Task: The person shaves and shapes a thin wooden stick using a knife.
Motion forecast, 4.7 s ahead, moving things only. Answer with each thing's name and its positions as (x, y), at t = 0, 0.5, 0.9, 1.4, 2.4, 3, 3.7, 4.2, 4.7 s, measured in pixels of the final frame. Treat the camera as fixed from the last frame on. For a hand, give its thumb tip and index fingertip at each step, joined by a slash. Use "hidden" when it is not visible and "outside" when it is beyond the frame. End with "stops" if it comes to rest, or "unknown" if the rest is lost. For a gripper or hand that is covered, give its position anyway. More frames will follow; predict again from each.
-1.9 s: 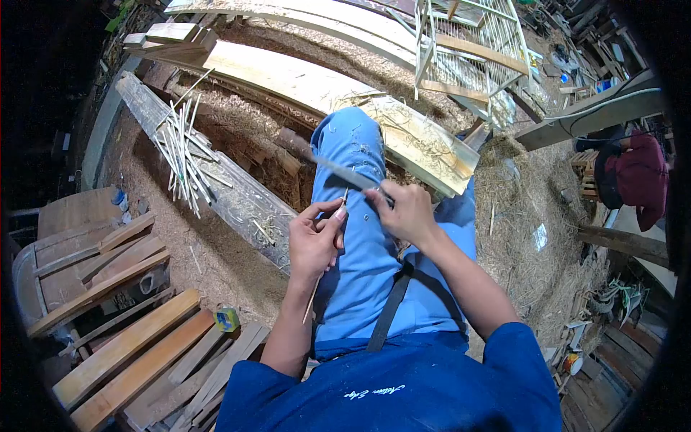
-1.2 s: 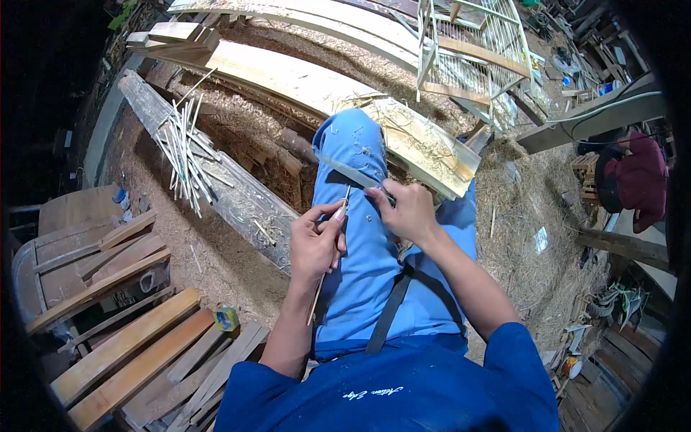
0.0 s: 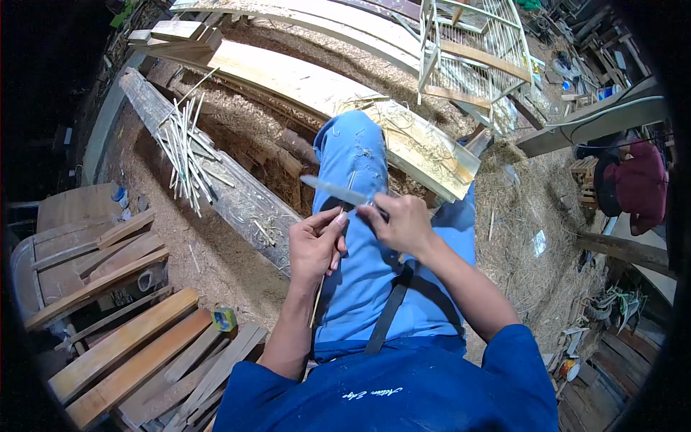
steel knife with dark handle: (352, 198) (356, 192) (381, 161) (358, 187) (338, 193) (338, 197) (339, 187) (338, 185) (334, 173)
thin wooden stick: (331, 248) (331, 249) (332, 249) (327, 253) (311, 256) (318, 232) (318, 235) (314, 243) (317, 217)
left hand: (342, 216)/(346, 209) (339, 215)/(346, 210) (339, 216)/(346, 212) (336, 209)/(338, 201) (322, 226)/(327, 219) (327, 208)/(333, 205) (326, 206)/(331, 201) (323, 215)/(330, 206) (330, 185)/(333, 184)
right hand: (361, 210)/(380, 213) (366, 201)/(386, 207) (386, 175)/(398, 188) (367, 209)/(375, 193) (348, 209)/(353, 205) (348, 211)/(352, 206) (351, 204)/(355, 198) (348, 199)/(353, 195) (346, 185)/(350, 182)

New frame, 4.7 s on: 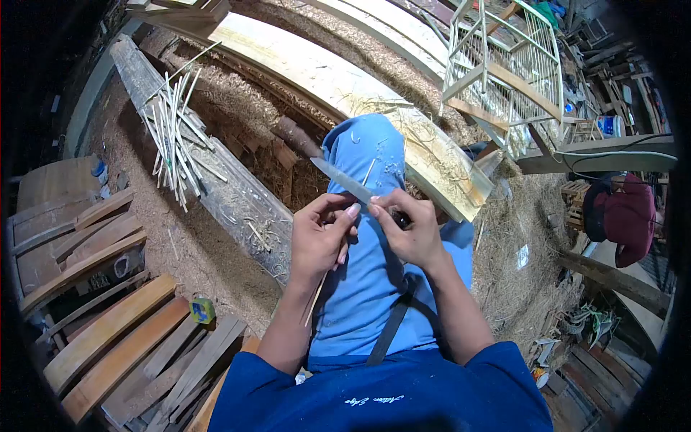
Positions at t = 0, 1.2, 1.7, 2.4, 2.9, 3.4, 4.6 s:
thin wooden stick: (337, 241) (335, 244) (328, 272) (334, 252) (330, 273) (331, 259) (341, 245)
left hand: (356, 207)/(356, 204) (351, 207)/(354, 205) (341, 238)/(348, 227) (350, 215)/(354, 211) (344, 234)/(351, 225) (347, 226)/(349, 220) (360, 208)/(362, 204)

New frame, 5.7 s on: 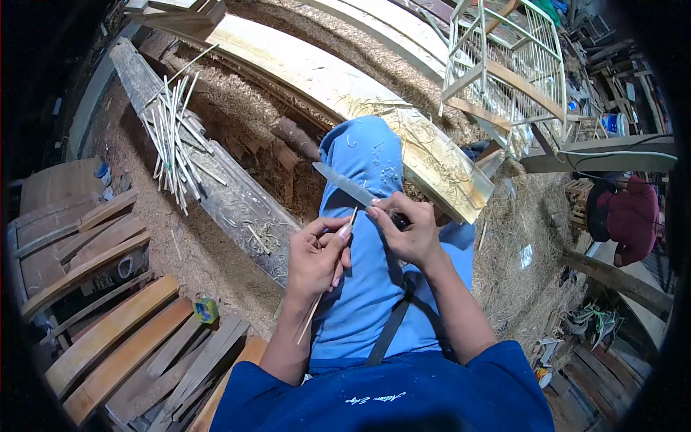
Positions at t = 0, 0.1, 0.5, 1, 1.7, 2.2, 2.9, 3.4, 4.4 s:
steel knife with dark handle: (361, 194) (363, 191) (358, 200) (357, 196) (357, 198) (359, 193) (361, 192) (424, 206) (411, 198)
thin wooden stick: (329, 268) (328, 273) (334, 251) (327, 272) (329, 258) (321, 273) (324, 272) (352, 308) (345, 265)
left hand: (346, 229)/(352, 224) (345, 237)/(350, 231) (351, 215)/(355, 213) (346, 230)/(350, 220) (346, 221)/(353, 213) (341, 235)/(347, 221) (341, 243)/(346, 229) (370, 281)/(375, 264) (349, 263)/(350, 246)
right hand: (370, 213)/(377, 208) (372, 211)/(379, 206) (372, 218)/(377, 213) (370, 210)/(377, 205) (370, 212)/(377, 209) (371, 209)/(378, 206) (372, 207)/(377, 203) (410, 225)/(396, 234) (404, 221)/(401, 196)

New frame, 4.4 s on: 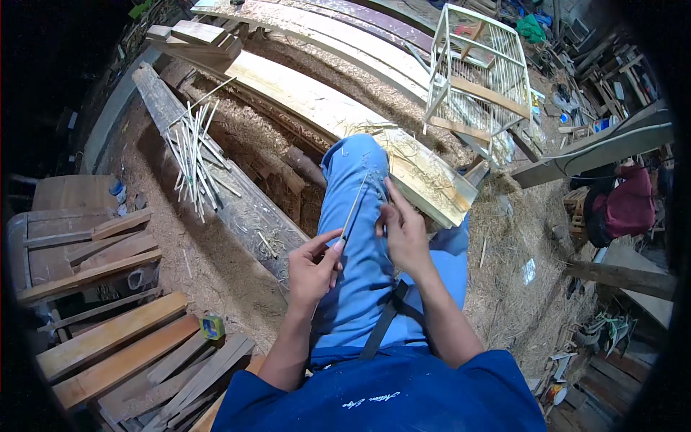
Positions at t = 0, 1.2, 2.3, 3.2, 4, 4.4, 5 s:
steel knife with dark handle: (389, 188) (352, 207) (353, 213) (348, 215) (355, 201) (350, 212) (353, 204)
thin wooden stick: (338, 247) (324, 271) (345, 215) (344, 208) (326, 264) (347, 208) (335, 234)
left hand: (341, 244)/(342, 232) (326, 260)/(329, 254) (340, 223)/(345, 219) (341, 218)/(345, 220) (326, 260)/(328, 250) (343, 218)/(345, 217) (326, 245)/(332, 238)
right hand: (384, 205)/(382, 189) (360, 228)/(355, 205) (360, 228)/(365, 222) (358, 226)/(362, 221) (362, 214)/(367, 209) (359, 224)/(363, 220) (361, 216)/(365, 212)

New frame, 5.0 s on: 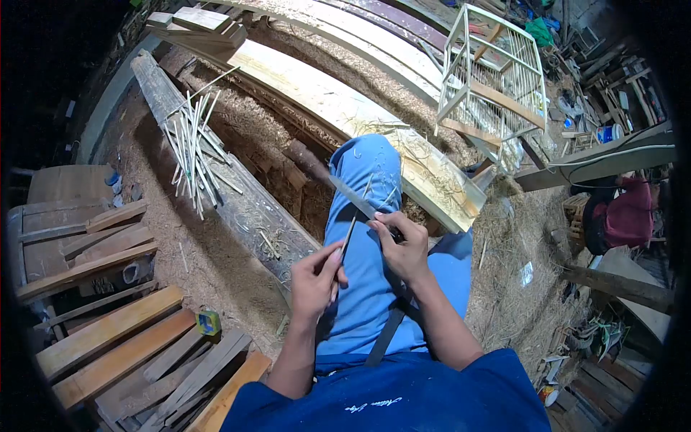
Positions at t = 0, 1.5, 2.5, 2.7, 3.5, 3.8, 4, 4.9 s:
steel knife with dark handle: (366, 210) (364, 213) (388, 215) (376, 213) (364, 214) (366, 216) (367, 209) (374, 201)
thin wooden stick: (347, 241) (359, 213) (344, 258) (349, 253) (357, 219) (355, 229) (336, 275) (339, 269)
left hand: (337, 253)/(343, 245) (355, 218)/(359, 226) (342, 267)/(342, 255) (350, 258)/(350, 244) (358, 221)/(358, 223) (350, 238)/(352, 235) (337, 267)/(340, 263) (341, 254)/(346, 247)
right hand: (374, 223)/(378, 218) (371, 226)/(377, 222) (392, 221)/(395, 213) (386, 238)/(389, 223) (376, 229)/(377, 223) (374, 233)/(377, 226) (375, 227)/(379, 222) (381, 214)/(383, 210)

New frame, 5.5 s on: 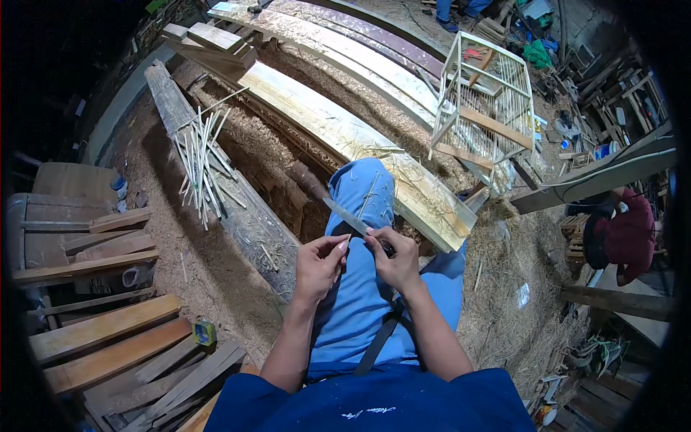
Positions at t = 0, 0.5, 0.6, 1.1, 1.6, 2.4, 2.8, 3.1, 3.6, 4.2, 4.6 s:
steel knife with dark handle: (360, 227) (363, 220) (361, 224) (360, 228) (360, 231) (362, 234) (359, 238) (378, 222) (359, 231) (358, 232) (360, 226)
thin wooden stick: (351, 235) (327, 286) (342, 258) (352, 234) (345, 253) (355, 239) (350, 244) (336, 277) (354, 231) (352, 233) (340, 259)
left hand: (344, 242)/(350, 237) (326, 285)/(329, 278) (337, 265)/(341, 259) (344, 244)/(348, 237) (336, 268)/(339, 260) (352, 249)/(351, 240) (349, 260)/(347, 249) (334, 288)/(332, 278) (352, 238)/(354, 237) (347, 245)/(349, 243) (334, 268)/(337, 262)
right hand: (368, 238)/(371, 235) (370, 234)/(374, 230) (371, 236)/(373, 231) (366, 242)/(370, 236) (366, 243)/(371, 237) (371, 250)/(375, 243) (367, 250)/(371, 246) (382, 235)/(387, 230) (368, 245)/(372, 240) (367, 244)/(371, 241) (368, 240)/(372, 236)

